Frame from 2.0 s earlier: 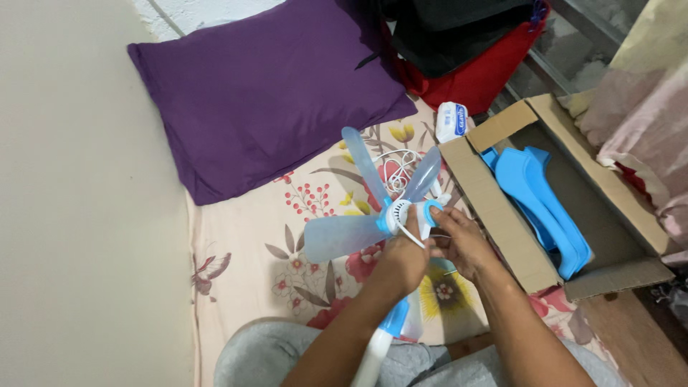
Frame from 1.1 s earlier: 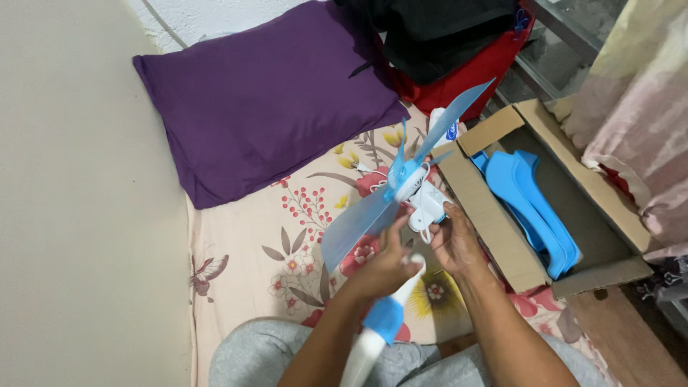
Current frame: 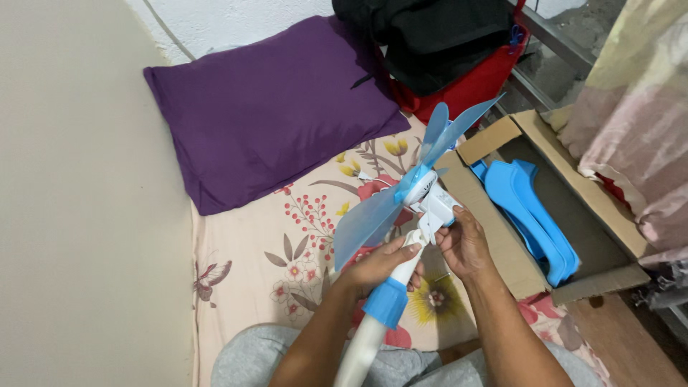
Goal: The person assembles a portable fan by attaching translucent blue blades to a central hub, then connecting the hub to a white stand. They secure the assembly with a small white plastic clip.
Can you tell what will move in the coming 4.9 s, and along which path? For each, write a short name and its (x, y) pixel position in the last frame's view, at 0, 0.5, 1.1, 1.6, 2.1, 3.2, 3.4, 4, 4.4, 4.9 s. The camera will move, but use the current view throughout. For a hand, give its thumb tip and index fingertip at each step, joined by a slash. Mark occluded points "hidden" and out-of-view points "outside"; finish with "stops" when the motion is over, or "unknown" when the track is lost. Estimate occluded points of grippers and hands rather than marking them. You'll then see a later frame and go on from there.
fan head with translucent blue blades: (417, 185) (417, 185) (410, 187) (407, 189) (409, 187) (382, 210) (390, 213) stops
white stand pole with blue collar: (386, 302) (387, 303) (377, 313) (373, 318) (378, 296) (367, 310) (372, 315) (375, 317) stops
small white plastic clip: (409, 276) (409, 276) (409, 276) (409, 276) (409, 276) (409, 276) (410, 271) (414, 244) (409, 252) (413, 252)
left hand: (419, 248)/(426, 246) (417, 249)/(425, 245) (414, 246)/(418, 243) (420, 275)/(413, 250) (428, 260)/(426, 230) (400, 244)/(411, 244) (407, 251)/(414, 252) (420, 263)/(421, 244) (425, 267)/(418, 251) (403, 244)/(413, 257)
right hand: (457, 205)/(440, 193) (459, 208)/(442, 194) (450, 216)/(442, 195) (449, 219)/(439, 197) (453, 216)/(441, 196) (417, 271)/(424, 260) (405, 282)/(410, 268) (427, 244)/(420, 241) (417, 252)/(415, 252) (418, 249)/(419, 250)

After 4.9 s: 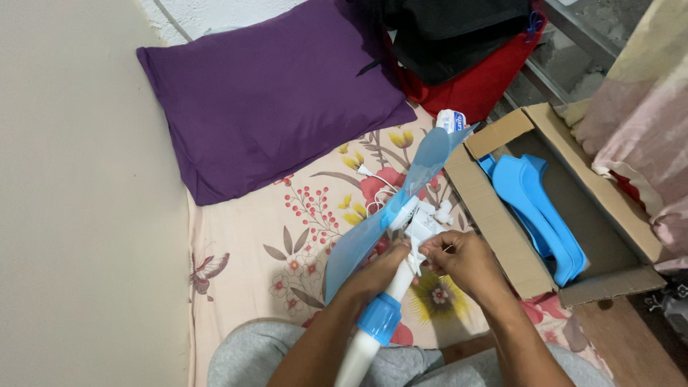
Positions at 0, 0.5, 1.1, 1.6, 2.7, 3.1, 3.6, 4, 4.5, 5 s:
white stand pole with blue collar: (380, 319) (375, 322) (370, 335) (370, 337) (379, 329) (386, 323) (378, 304) (364, 295) (369, 298) (373, 299)
small white plastic clip: (418, 252) (411, 256) (408, 259) (406, 260) (416, 247) (421, 244) (411, 238) (408, 233) (404, 227) (405, 223)
left hand: (408, 243)/(417, 256) (404, 239)/(401, 246) (404, 256)/(407, 261) (404, 264)/(406, 262) (414, 254)/(418, 250) (423, 250)/(422, 247) (403, 229)/(409, 229) (389, 221)/(393, 222) (401, 239)/(400, 223) (400, 228)/(411, 225)
right hand: (424, 249)/(425, 250) (418, 255)/(417, 255) (419, 257)/(415, 257) (423, 249)/(418, 258) (428, 252)/(428, 253) (431, 251)/(430, 253) (411, 252)/(412, 236) (410, 238)/(408, 230) (413, 226)/(410, 222) (414, 224)/(415, 225)

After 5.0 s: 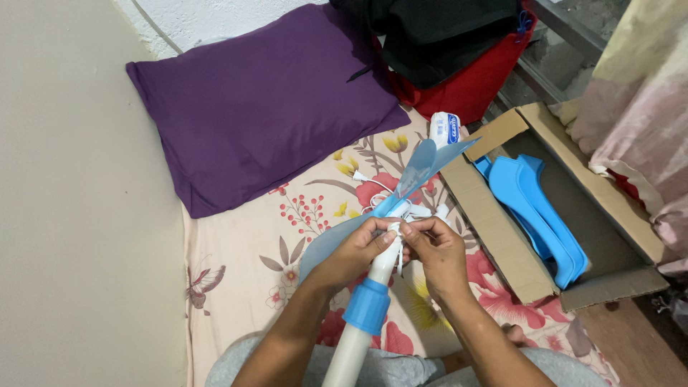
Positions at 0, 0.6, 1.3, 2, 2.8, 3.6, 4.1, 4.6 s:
white stand pole with blue collar: (367, 306) (366, 306) (368, 310) (367, 314) (370, 315) (369, 321) (367, 326) (371, 327)
small white plastic clip: (397, 229) (395, 229) (400, 229) (392, 235) (404, 240) (401, 247) (399, 251) (412, 256)
left hand: (392, 234)/(403, 230) (392, 233)/(397, 232) (393, 232)/(401, 234) (392, 239)/(399, 234) (396, 230)/(401, 241) (392, 242)/(396, 242) (401, 265)/(399, 246) (407, 274)/(402, 252)
right hand: (406, 229)/(407, 231) (404, 231)/(404, 229) (408, 233)/(408, 233) (402, 237)/(403, 240) (410, 235)/(404, 232) (406, 243)/(397, 241) (408, 249)/(406, 244) (422, 256)/(414, 250)

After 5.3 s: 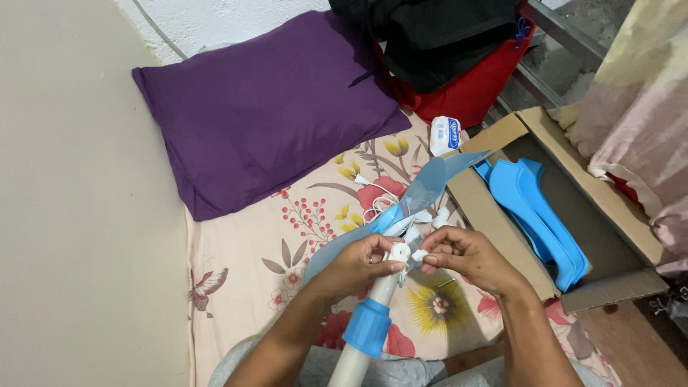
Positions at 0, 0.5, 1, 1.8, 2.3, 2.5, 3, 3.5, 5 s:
white stand pole with blue collar: (368, 328) (368, 330) (372, 331) (368, 317) (374, 314) (376, 315) (377, 314) (377, 318) (376, 313)
small white plastic clip: (419, 255) (424, 257) (414, 257) (433, 353) (428, 331) (426, 323) (420, 301) (426, 236) (410, 239)
left hand: (400, 265)/(398, 253) (396, 261)/(406, 253) (405, 263)/(404, 260) (399, 244)/(399, 249) (407, 241)/(406, 248) (410, 242)/(409, 250) (400, 228)/(407, 249) (406, 244)/(411, 249) (397, 241)/(402, 245)
right hand: (430, 258)/(423, 250) (436, 254)/(424, 248) (422, 250)/(412, 250) (438, 279)/(436, 283) (428, 336)/(431, 335) (424, 336)/(426, 335) (422, 289)/(417, 296) (439, 232)/(431, 232) (417, 247)/(416, 231)

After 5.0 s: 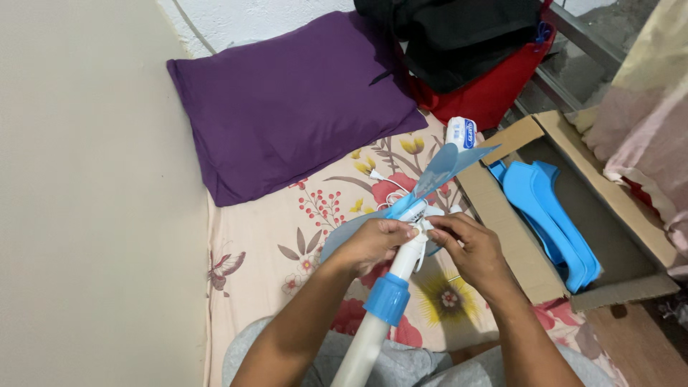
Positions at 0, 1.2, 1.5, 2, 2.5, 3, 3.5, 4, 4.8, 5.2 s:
small white plastic clip: (425, 226) (418, 230) (421, 236) (424, 241) (420, 236) (420, 237) (417, 234) (428, 225) (429, 227) (427, 231)
left hand: (411, 231)/(416, 236) (417, 237)/(415, 234) (419, 247)/(422, 242) (422, 245)/(426, 248) (425, 245)/(420, 246) (426, 250)/(416, 243) (421, 247)/(419, 238) (412, 234)/(420, 237) stops
right hand: (431, 236)/(431, 221) (432, 234)/(427, 228) (434, 236)/(429, 234) (431, 237)/(426, 234) (430, 235)/(425, 230) (430, 233)/(425, 227) (425, 237)/(420, 231) (441, 229)/(433, 227) (439, 232)/(432, 234) (438, 236)/(434, 239)

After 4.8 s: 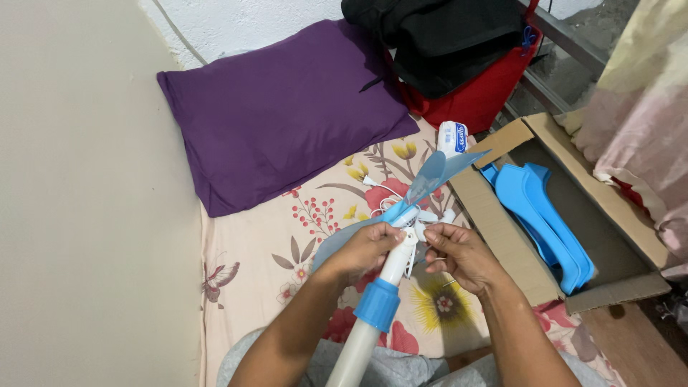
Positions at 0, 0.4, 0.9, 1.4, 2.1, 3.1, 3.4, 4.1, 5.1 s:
fan head with translucent blue blades: (400, 215) (401, 216) (403, 217) (400, 213) (400, 212) (401, 216) (401, 216) (405, 214) (389, 198)
white stand pole with blue collar: (377, 305) (379, 305) (382, 306) (379, 304) (377, 305) (378, 310) (378, 309) (377, 305) (336, 295)
small white plastic clip: (420, 230) (419, 234) (419, 237) (414, 239) (411, 238) (412, 238) (412, 240) (410, 243) (408, 227)
left hand: (401, 235)/(404, 238) (405, 235)/(408, 241) (410, 233)/(413, 242) (410, 232)/(408, 241) (405, 234)/(403, 243) (413, 235)/(408, 245) (413, 233)/(407, 245) (411, 259)/(405, 240) (374, 225)/(379, 209)
right hand: (431, 234)/(424, 236) (430, 238)/(427, 241) (425, 240)/(425, 243) (421, 239)/(420, 240) (420, 238)/(413, 232) (419, 242)/(410, 236) (418, 240)/(410, 235) (409, 248)/(405, 232) (418, 229)/(408, 220)

